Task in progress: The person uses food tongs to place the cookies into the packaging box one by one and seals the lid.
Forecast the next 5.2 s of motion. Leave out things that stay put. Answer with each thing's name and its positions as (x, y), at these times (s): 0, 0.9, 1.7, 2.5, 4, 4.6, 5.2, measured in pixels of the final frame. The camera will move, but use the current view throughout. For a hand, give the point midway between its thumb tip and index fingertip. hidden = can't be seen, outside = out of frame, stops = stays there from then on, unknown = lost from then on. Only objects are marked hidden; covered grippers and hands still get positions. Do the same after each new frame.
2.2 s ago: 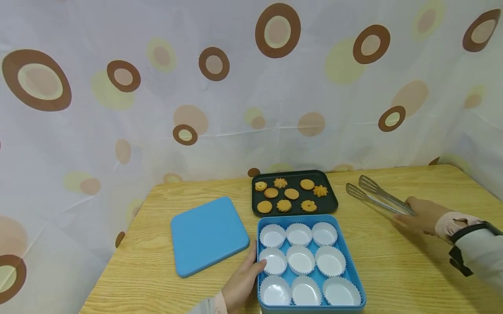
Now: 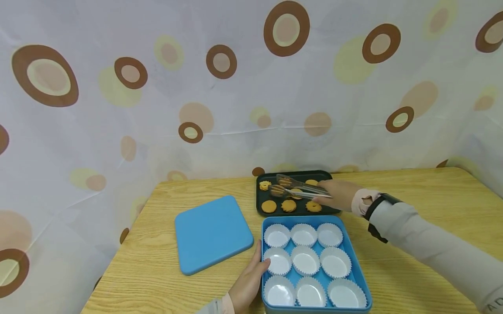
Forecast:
metal food tongs: (308, 190) (323, 232) (318, 237) (323, 233) (331, 198) (330, 198) (333, 195)
round golden-brown cookie: (277, 189) (276, 228) (275, 234) (277, 240) stops
right hand: (318, 196) (334, 233) (327, 237) (333, 233) (338, 202) (337, 204) (341, 202)

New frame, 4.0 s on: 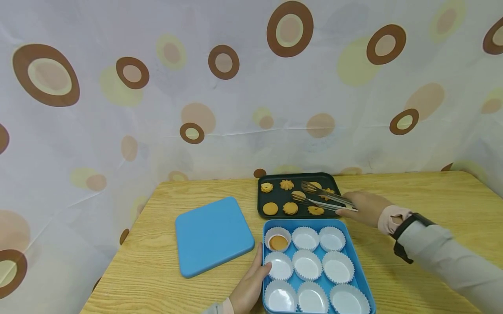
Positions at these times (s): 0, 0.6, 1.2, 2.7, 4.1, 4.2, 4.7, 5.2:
metal food tongs: (333, 201) (333, 201) (336, 198) (353, 241) (355, 215) (354, 207) (352, 193) (348, 192)
plain round cookie: (299, 196) (299, 196) (299, 192) (305, 233) (305, 241) stops
right hand: (341, 205) (340, 207) (344, 205) (367, 243) (368, 219) (368, 212) (361, 197) (357, 197)

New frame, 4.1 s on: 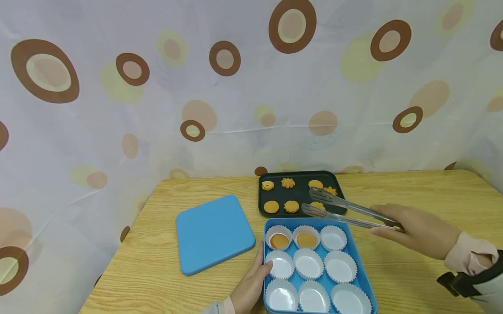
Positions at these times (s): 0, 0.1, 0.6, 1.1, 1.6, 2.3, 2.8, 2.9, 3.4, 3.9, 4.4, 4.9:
metal food tongs: (357, 215) (356, 206) (354, 191) (350, 191) (348, 191) (350, 190) (376, 208) (379, 214) (386, 239) (384, 243) (385, 244) (382, 240)
plain round cookie: (315, 184) (315, 184) (315, 184) (315, 184) (315, 184) (316, 184) (326, 197) (327, 202) (331, 228) (331, 234) (332, 236) (332, 242)
right hand: (370, 218) (370, 211) (363, 195) (359, 196) (355, 195) (360, 196) (389, 211) (394, 217) (401, 239) (396, 247) (395, 248) (395, 243)

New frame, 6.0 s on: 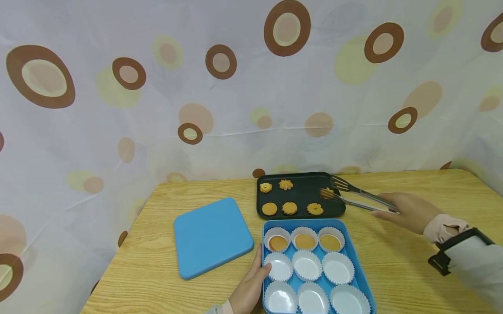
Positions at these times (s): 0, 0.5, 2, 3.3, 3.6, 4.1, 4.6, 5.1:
metal food tongs: (366, 199) (363, 199) (360, 200) (359, 199) (353, 213) (336, 258) (330, 265) (329, 267)
star-shaped ridged cookie: (327, 194) (327, 194) (325, 192) (322, 189) (308, 200) (282, 252) (279, 263) (278, 270)
right hand: (375, 203) (370, 204) (368, 206) (370, 206) (366, 217) (349, 257) (343, 264) (340, 266)

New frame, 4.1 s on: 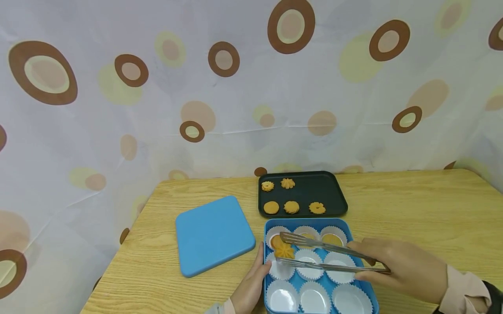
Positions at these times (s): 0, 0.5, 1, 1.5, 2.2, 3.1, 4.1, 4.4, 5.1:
metal food tongs: (338, 258) (333, 265) (331, 267) (335, 257) (359, 212) (356, 210) (354, 212) (354, 211) (358, 205)
star-shaped ridged cookie: (284, 251) (281, 262) (280, 270) stops
right hand: (351, 257) (345, 264) (342, 265) (350, 253) (371, 216) (366, 215) (363, 217) (363, 217) (370, 210)

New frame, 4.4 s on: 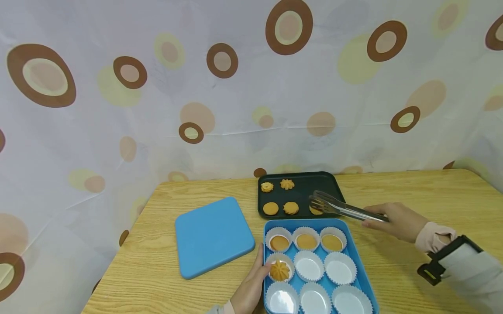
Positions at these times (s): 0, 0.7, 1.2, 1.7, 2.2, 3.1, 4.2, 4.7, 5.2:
metal food tongs: (354, 211) (357, 205) (360, 235) (353, 257) (353, 254) (342, 209) (324, 206) stops
scalloped ring cookie: (317, 208) (316, 199) (308, 237) (307, 269) stops
right hand: (363, 217) (369, 210) (380, 236) (368, 258) (368, 255) (358, 213) (337, 210) stops

